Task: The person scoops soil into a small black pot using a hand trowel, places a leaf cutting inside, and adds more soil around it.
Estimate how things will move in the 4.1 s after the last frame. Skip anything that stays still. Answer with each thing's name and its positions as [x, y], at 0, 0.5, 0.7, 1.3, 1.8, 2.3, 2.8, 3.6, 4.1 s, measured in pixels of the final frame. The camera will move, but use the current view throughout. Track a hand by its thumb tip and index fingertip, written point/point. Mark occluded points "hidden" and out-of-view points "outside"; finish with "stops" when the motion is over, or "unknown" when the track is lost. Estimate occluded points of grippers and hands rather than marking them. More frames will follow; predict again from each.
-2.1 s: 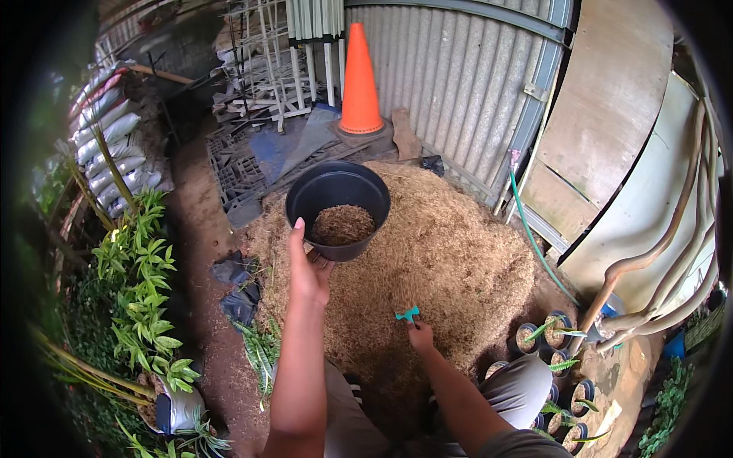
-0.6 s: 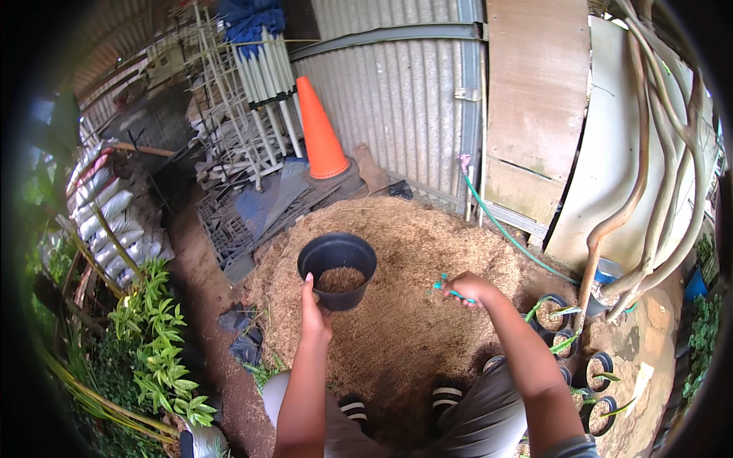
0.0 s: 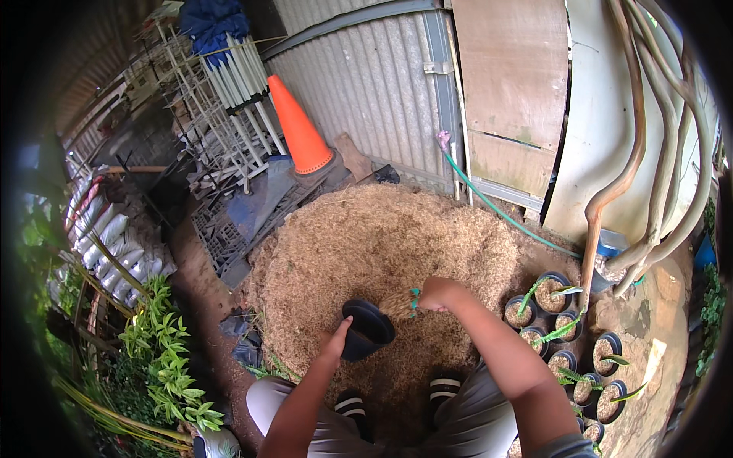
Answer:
black plastic pot: [366, 329] [322, 278] [314, 271] [257, 258] [256, 258] [271, 262] [304, 284] [359, 298] [322, 266]
teal hand trowel: [412, 300] [442, 266] [436, 270] [390, 323] [364, 319] [385, 276] [406, 277] [408, 255] [432, 238]
left hand: [350, 317]/[328, 331] [287, 290]/[308, 289] [278, 286]/[305, 287] [227, 282]/[259, 279] [224, 281]/[249, 278] [240, 283]/[257, 282] [277, 295]/[287, 296] [336, 298]/[327, 309] [291, 287]/[316, 282]
right hand: [431, 306]/[433, 308] [455, 271]/[466, 276] [448, 275]/[463, 284] [397, 327]/[406, 331] [366, 323]/[369, 331] [392, 282]/[400, 288] [412, 281]/[417, 290] [426, 271]/[434, 270] [444, 252]/[452, 250]

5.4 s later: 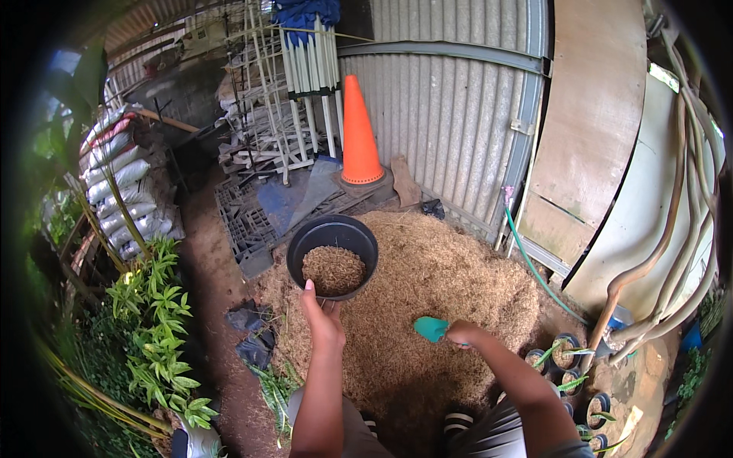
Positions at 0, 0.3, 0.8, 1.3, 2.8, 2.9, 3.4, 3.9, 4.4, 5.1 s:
black plastic pot: [332, 256] [332, 263] [341, 265] [347, 263] [418, 330] [418, 330] [421, 330] [430, 331] [424, 327] [424, 327]
teal hand trowel: [436, 330] [399, 334] [407, 349] [414, 355] [467, 311] [466, 311] [460, 314] [454, 334] [447, 336] [463, 331]
left hand: [306, 282]/[308, 280] [303, 286]/[316, 286] [310, 285]/[321, 288] [317, 281]/[324, 283] [398, 326]/[390, 330] [398, 327]/[390, 332] [404, 326]/[382, 332] [419, 333]/[383, 328] [405, 328]/[384, 330] [403, 328]/[383, 325]
right hand: [446, 335]/[451, 342] [398, 338]/[403, 343] [411, 355]/[412, 365] [418, 357]/[420, 364] [481, 316]/[483, 325] [480, 318]/[482, 326] [477, 327]/[481, 328] [464, 343]/[473, 341] [469, 348]/[462, 342] [492, 343]/[495, 338]

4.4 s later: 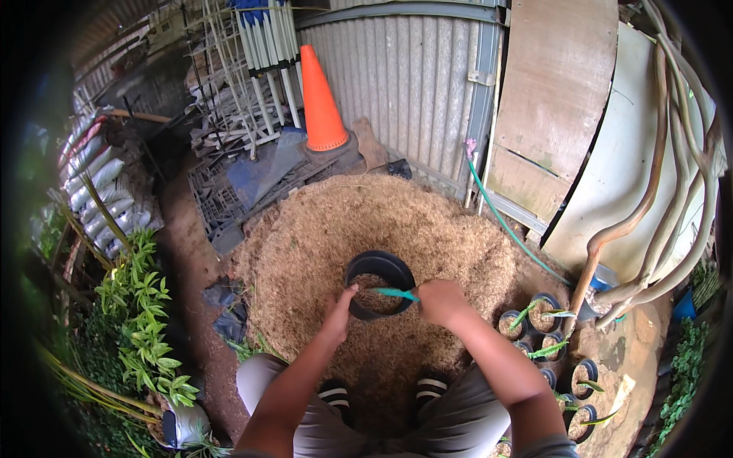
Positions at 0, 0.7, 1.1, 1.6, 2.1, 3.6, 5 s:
black plastic pot: [379, 285] [378, 284] [389, 293] [397, 293] [395, 294] [401, 295] [345, 264]
teal hand trowel: [400, 293] [403, 289] [419, 228] [380, 258] [446, 202] [369, 263] [381, 278]
left hand: [356, 286]/[342, 290] [353, 286]/[340, 285] [359, 287]/[351, 285] [363, 289]/[360, 287] [364, 288]/[361, 287] [363, 292]/[365, 282] [311, 270]/[327, 278]
right hand: [424, 306]/[417, 299] [444, 299]/[449, 294] [426, 280]/[431, 291] [389, 303]/[386, 306] [437, 264]/[426, 259] [380, 317]/[369, 309] [414, 296]/[419, 296]

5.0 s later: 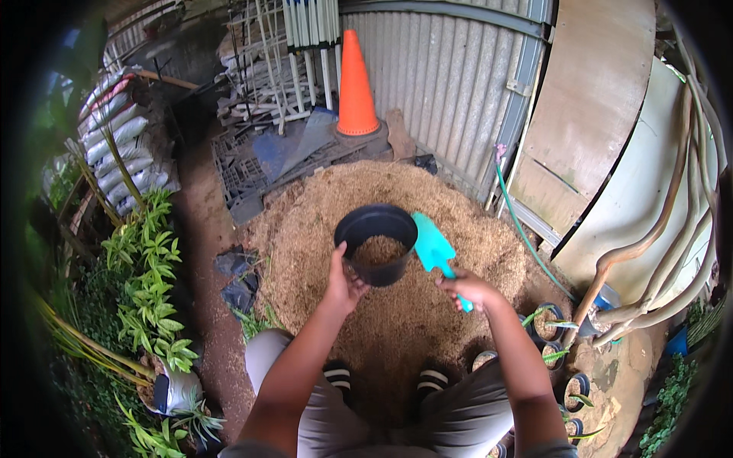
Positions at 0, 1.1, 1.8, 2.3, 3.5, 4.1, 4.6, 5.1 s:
black plastic pot: [376, 244] [308, 197] [316, 199] [317, 211] [315, 204] [314, 207] [330, 217] [374, 281]
teal hand trowel: [436, 252] [376, 286] [381, 343] [383, 377] [386, 374] [385, 377] [407, 346] [469, 269]
left hand: [343, 245]/[354, 257] [272, 209]/[286, 218] [279, 209]/[292, 217] [278, 223]/[294, 229] [282, 216]/[289, 224] [275, 222]/[290, 227] [296, 227]/[303, 232] [365, 271]/[339, 284]
right hand: [438, 284]/[441, 285] [383, 303]/[392, 305] [381, 357]/[389, 359] [385, 385]/[393, 388] [436, 260]/[438, 263] [381, 394]/[391, 390] [404, 357]/[407, 352] [457, 280]/[457, 273]

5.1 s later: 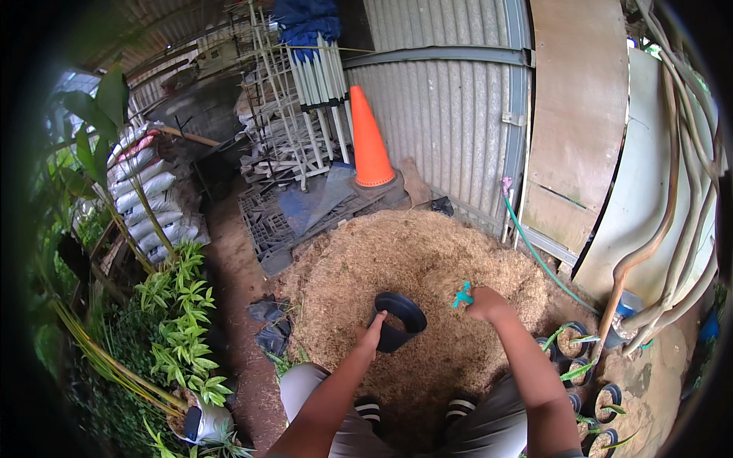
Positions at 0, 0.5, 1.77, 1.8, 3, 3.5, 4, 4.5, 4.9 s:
black plastic pot: [396, 321] [406, 322] [380, 267] [381, 270] [338, 249] [344, 250] [390, 291] [409, 331] [417, 327]
teal hand trowel: [460, 294] [503, 267] [524, 246] [519, 249] [396, 312] [413, 318] [457, 267] [482, 299] [483, 299]
left hand: [386, 311]/[364, 326] [386, 316]/[386, 323] [350, 270]/[369, 282] [351, 271]/[369, 283] [309, 259]/[324, 266] [320, 260]/[331, 268] [366, 289]/[369, 298] [396, 322]/[382, 332] [398, 321]/[387, 328]
right hand: [471, 311]/[472, 305] [485, 307]/[485, 301] [510, 283]/[512, 280] [509, 284]/[512, 282] [417, 328]/[426, 328] [437, 337]/[442, 339] [468, 283]/[472, 295] [472, 325]/[479, 326] [479, 325]/[483, 328]

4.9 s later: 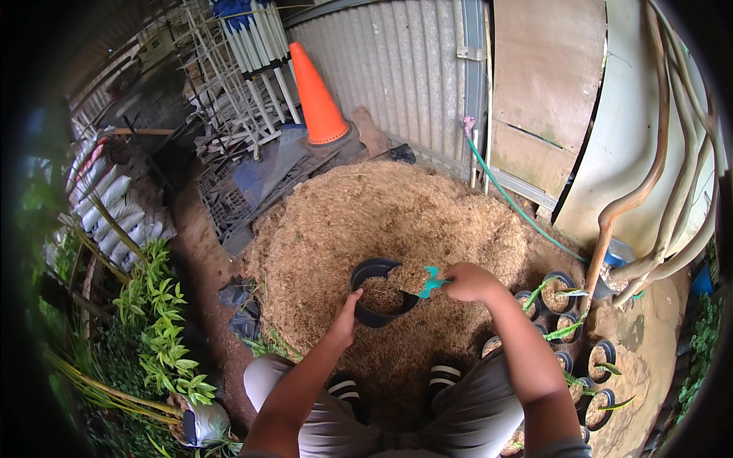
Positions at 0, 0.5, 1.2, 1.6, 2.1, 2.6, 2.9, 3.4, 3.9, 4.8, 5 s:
black plastic pot: [384, 292] [377, 287] [384, 281] [385, 283] [381, 282] [379, 292] [382, 291] [371, 283] [379, 292] [372, 275] [363, 263]
teal hand trowel: [427, 282] [448, 262] [398, 289] [398, 286] [412, 271] [388, 294] [395, 293] [423, 262] [395, 289] [424, 215] [399, 211]
left hand: [359, 290]/[353, 296] [355, 289]/[340, 293] [358, 290]/[350, 288] [362, 285]/[348, 285] [352, 282]/[346, 285] [347, 282]/[350, 288] [351, 281]/[351, 287] [342, 277]/[340, 285] [350, 283]/[347, 290] [336, 277]/[339, 276] [328, 274]/[341, 271]
right hand: [448, 289]/[454, 291] [469, 276]/[472, 272] [419, 297]/[425, 299] [420, 293]/[424, 296] [442, 282]/[446, 287] [417, 303]/[419, 298] [420, 299]/[427, 302] [445, 274]/[453, 274] [419, 299]/[423, 295] [426, 253]/[437, 256] [403, 255]/[413, 249]

